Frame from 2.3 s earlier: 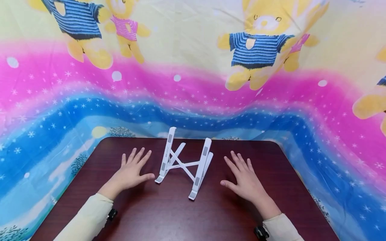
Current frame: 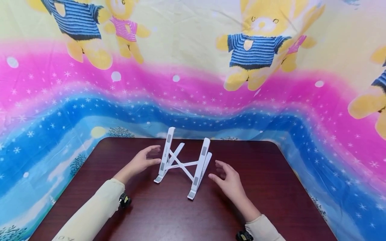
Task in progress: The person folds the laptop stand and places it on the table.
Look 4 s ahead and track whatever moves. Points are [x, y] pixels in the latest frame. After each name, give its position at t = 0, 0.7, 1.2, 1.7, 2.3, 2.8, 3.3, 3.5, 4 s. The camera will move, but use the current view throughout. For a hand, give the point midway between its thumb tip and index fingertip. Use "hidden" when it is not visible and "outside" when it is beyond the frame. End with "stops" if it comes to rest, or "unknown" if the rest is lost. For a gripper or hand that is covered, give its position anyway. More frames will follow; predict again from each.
left hand: [162, 154] [166, 156] [167, 157] [166, 157] [167, 159] [169, 162] [171, 164] stops
right hand: [214, 169] [209, 171] [203, 173] [201, 174] [203, 173] [207, 170] [210, 168] stops

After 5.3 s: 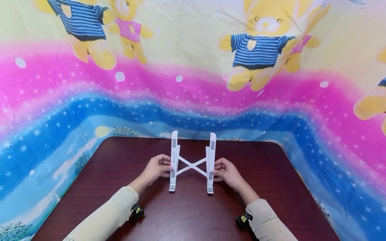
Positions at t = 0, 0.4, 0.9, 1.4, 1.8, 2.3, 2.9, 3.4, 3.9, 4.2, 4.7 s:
left hand: [174, 165] [174, 165] [174, 166] [174, 166] [174, 166] [176, 166] [177, 166] [179, 166] [180, 165] stops
right hand: [215, 169] [215, 169] [215, 169] [215, 169] [215, 169] [212, 169] [211, 169] [210, 169] stops

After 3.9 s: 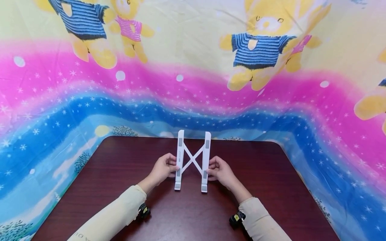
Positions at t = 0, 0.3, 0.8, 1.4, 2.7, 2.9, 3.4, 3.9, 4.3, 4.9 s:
left hand: [180, 165] [181, 165] [183, 165] [186, 165] [191, 165] stops
right hand: [209, 168] [209, 168] [207, 168] [207, 168] [204, 167] [204, 167] [204, 168] stops

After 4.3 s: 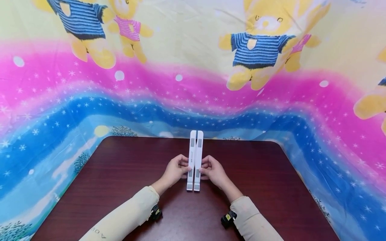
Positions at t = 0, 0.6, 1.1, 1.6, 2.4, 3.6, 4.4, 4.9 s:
white folding laptop stand: [195, 161] [194, 161] [194, 161] [195, 160] [195, 161] [197, 162] [198, 163] [203, 163]
left hand: [193, 165] [193, 165] [193, 165] [193, 165] [191, 178] [191, 182] [192, 183] [193, 180]
right hand: [201, 167] [201, 167] [200, 167] [201, 167] [207, 140] [205, 136] [207, 137] [214, 141]

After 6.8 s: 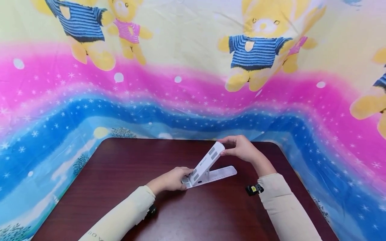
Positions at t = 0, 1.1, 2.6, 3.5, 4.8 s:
left hand: [193, 179] [195, 175] [226, 150] [224, 151] [221, 152]
right hand: [221, 148] [223, 151] [237, 174] [236, 181] [232, 188]

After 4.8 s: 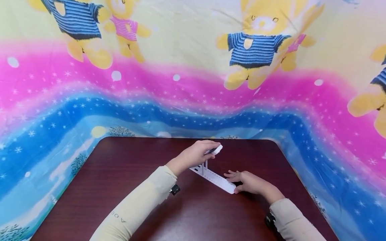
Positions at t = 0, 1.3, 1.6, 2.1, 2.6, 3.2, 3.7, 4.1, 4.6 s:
left hand: [220, 151] [214, 151] [214, 151] [213, 151] [211, 151] [209, 150] [210, 150] [210, 151] [203, 152]
right hand: [231, 186] [220, 189] [217, 187] [215, 184] [212, 180] [210, 177] [212, 176] [212, 171] [211, 168]

